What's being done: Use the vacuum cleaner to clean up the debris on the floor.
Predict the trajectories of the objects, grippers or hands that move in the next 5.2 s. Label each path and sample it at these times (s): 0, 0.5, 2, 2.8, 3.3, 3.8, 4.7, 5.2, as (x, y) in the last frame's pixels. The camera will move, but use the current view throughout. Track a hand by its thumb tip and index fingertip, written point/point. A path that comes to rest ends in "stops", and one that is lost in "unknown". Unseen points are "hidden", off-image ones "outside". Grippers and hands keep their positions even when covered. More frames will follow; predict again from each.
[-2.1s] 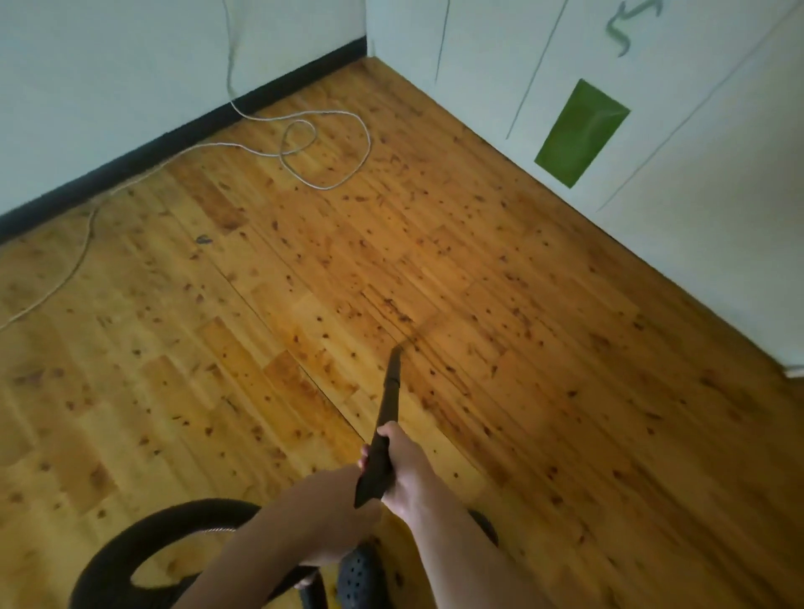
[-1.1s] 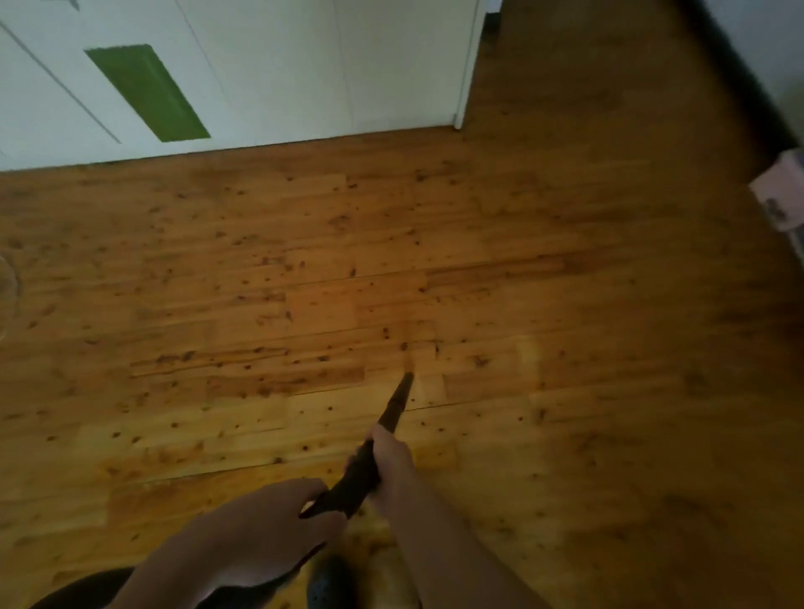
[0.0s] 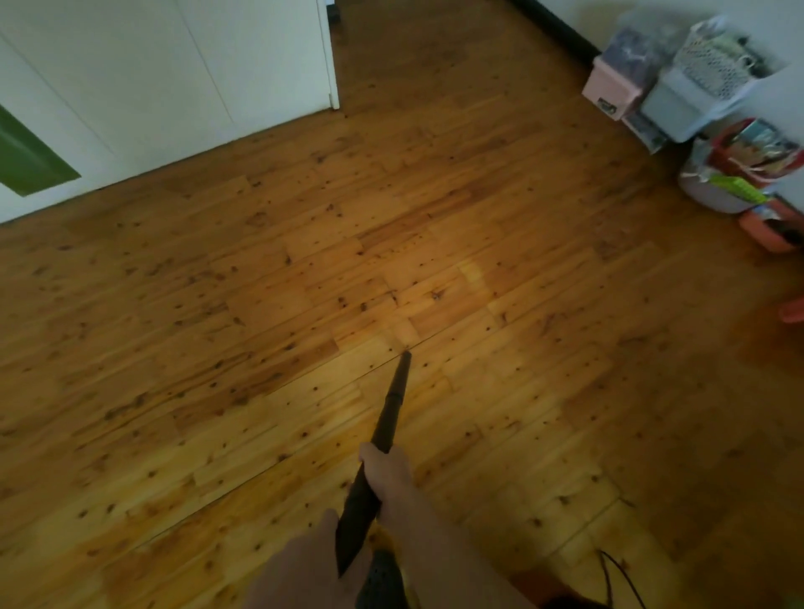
black vacuum extension tube with hose: (384, 431) (505, 480) (471, 593) outside outside outside outside outside
left hand: (380, 524)/(357, 518) (490, 578)/(460, 566) outside outside outside outside outside outside
right hand: (357, 454)/(369, 451) (465, 487)/(478, 490) (438, 586)/(482, 580) outside outside outside outside outside

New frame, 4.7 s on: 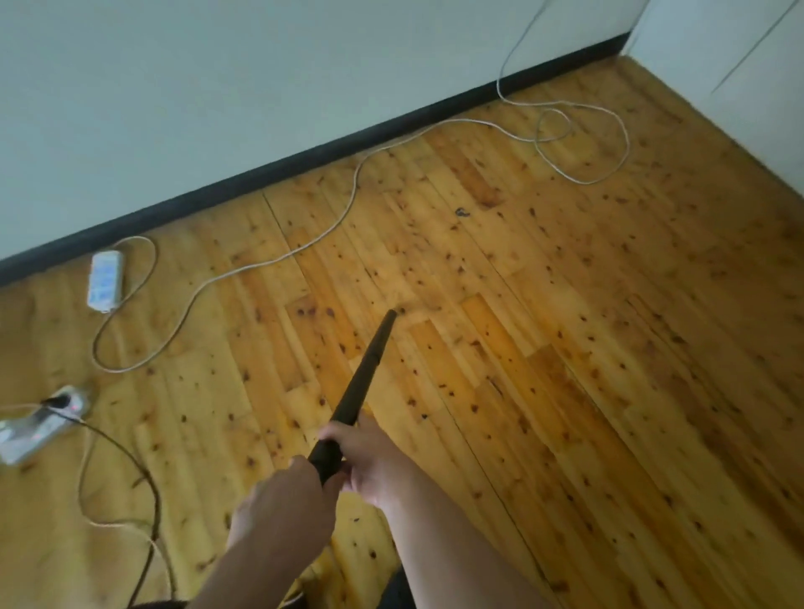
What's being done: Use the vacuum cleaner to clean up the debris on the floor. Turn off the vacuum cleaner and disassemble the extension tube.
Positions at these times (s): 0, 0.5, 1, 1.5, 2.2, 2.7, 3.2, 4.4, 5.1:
black vacuum extension tube with hose: (352, 399) (283, 394) (277, 353) (383, 353) (525, 458) (581, 523) (654, 562) (643, 514) (559, 486)
left hand: (338, 462)/(312, 486) (279, 460)/(258, 476) (276, 412)/(263, 402) (365, 418)/(367, 389) (511, 531)/(512, 482) (579, 590)/(574, 565) outside/(654, 573) (577, 472)/(583, 467) (502, 425)/(499, 404)
right hand: (313, 437)/(329, 411) (252, 429)/(261, 417) (255, 368)/(260, 372) (357, 364)/(388, 351) (506, 463)/(545, 466) (577, 528)/(570, 537) (663, 566)/(647, 564) outside/(704, 607) (600, 559)/(591, 557)

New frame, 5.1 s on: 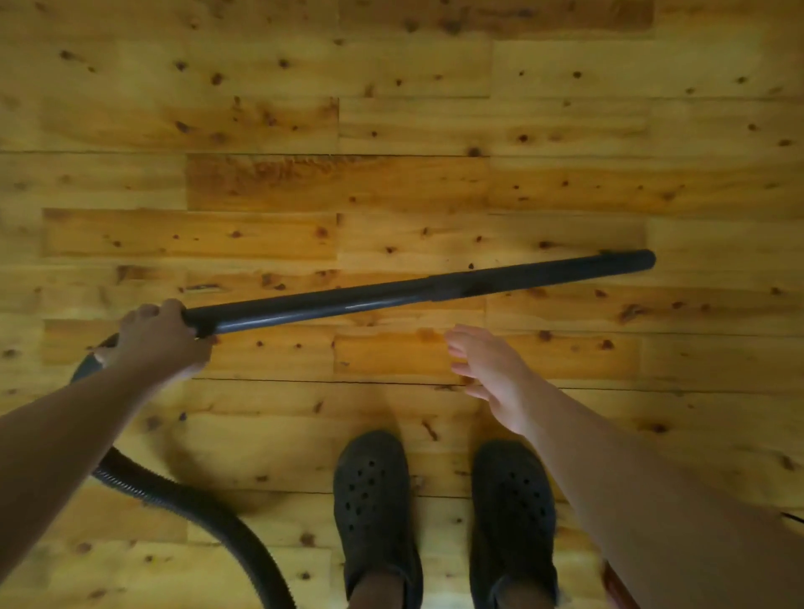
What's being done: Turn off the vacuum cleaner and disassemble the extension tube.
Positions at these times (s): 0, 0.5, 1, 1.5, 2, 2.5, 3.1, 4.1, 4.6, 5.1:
black vacuum extension tube with hose: (364, 298) (538, 321) stops
left hand: (207, 343)/(178, 322) (259, 312)/(237, 273) unknown
right hand: (447, 334)/(452, 328) (462, 318)/(460, 314) outside unknown

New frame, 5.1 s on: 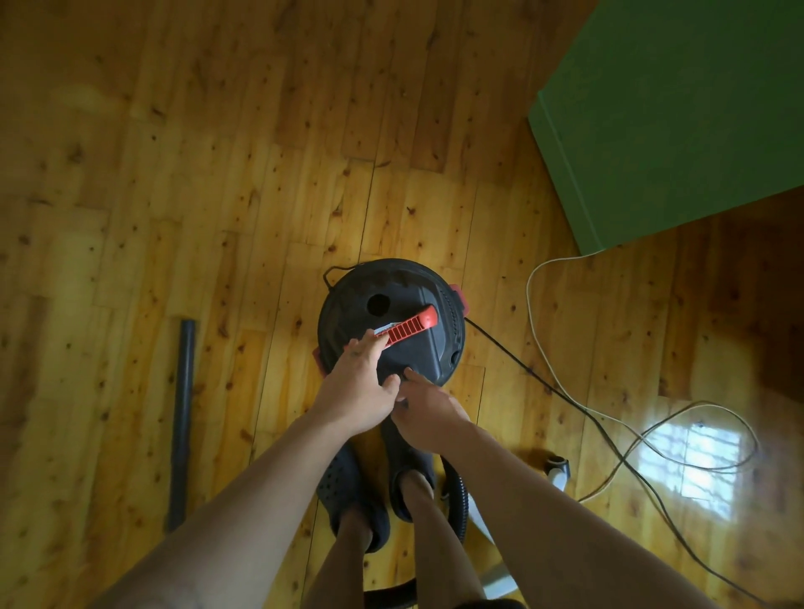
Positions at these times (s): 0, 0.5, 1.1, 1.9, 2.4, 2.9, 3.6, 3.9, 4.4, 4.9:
left hand: (399, 370)/(386, 324) (340, 312)/(328, 266) outside unknown
right hand: (394, 400)/(388, 385) (345, 340)/(347, 323) outside unknown

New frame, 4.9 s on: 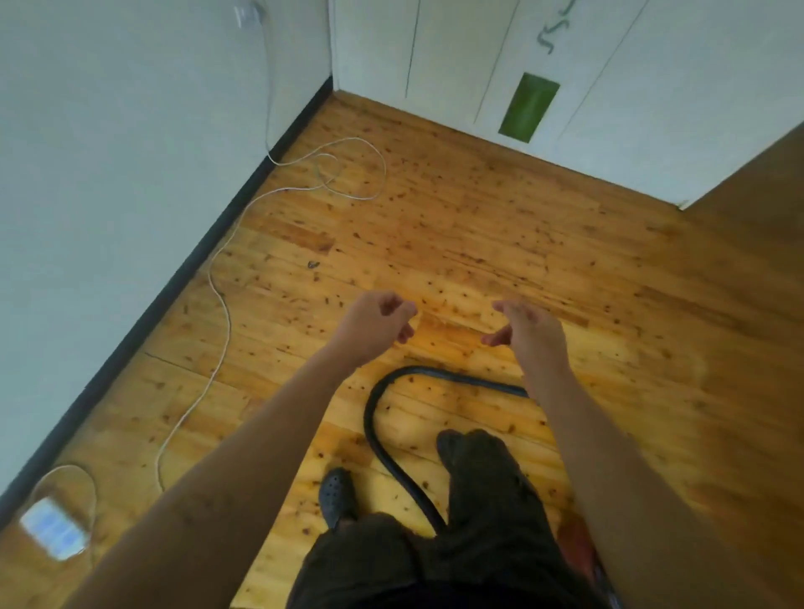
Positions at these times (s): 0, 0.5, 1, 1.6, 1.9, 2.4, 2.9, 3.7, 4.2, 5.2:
black vacuum extension tube with hose: (452, 377) (452, 377) (452, 377) (452, 377) (452, 377) (452, 377) (465, 381) (504, 362) (590, 338) (752, 476)
left hand: (412, 300)/(412, 319) (467, 373)/(456, 387) (512, 449)/(504, 446) (439, 403)/(438, 406) (408, 401)/(404, 408) (390, 417)/(393, 403) (389, 394)/(385, 386) (481, 393)/(473, 392) (632, 379)/(605, 393) outside
right hand: (508, 298)/(490, 306) (487, 384)/(478, 389) (524, 482)/(517, 479) (465, 454)/(461, 456) (430, 438)/(427, 438) (379, 443)/(389, 443) (376, 463)/(382, 449) (439, 417)/(462, 404) (625, 386)/(584, 379) outside

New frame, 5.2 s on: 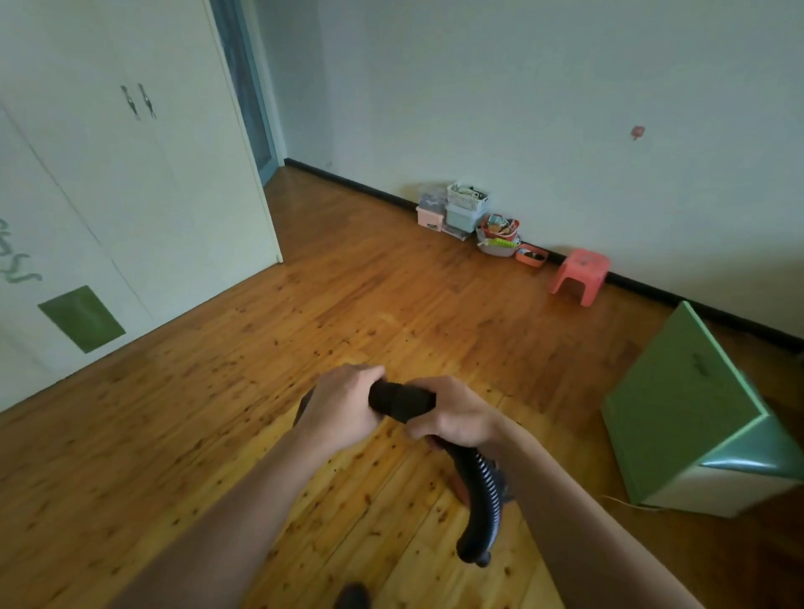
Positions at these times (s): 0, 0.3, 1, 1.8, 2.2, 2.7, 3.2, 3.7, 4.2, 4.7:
black vacuum extension tube with hose: (383, 397) (330, 361) (404, 353) (446, 393) (461, 396) (452, 388) (483, 358) (545, 334) (570, 357) (762, 457)
black and red canister vacuum cleaner: (496, 483) (496, 483) (496, 483) (492, 475) (498, 477) (495, 474) (514, 442) (583, 426) (622, 483) outside
left hand: (380, 404)/(381, 397) (369, 353)/(374, 312) (415, 345)/(409, 345) (465, 405)/(461, 398) (481, 412)/(477, 404) (467, 398)/(466, 390) (492, 357)/(488, 345) (537, 325)/(540, 311) (544, 335)/(546, 330) (722, 415)/(720, 406)
right hand: (406, 434)/(404, 418) (379, 363)/(383, 356) (451, 369)/(448, 382) (489, 436)/(492, 443) (490, 439)/(490, 441) (484, 435)/(490, 451) (509, 403)/(513, 414) (569, 373)/(571, 392) (626, 415)/(623, 434) outside

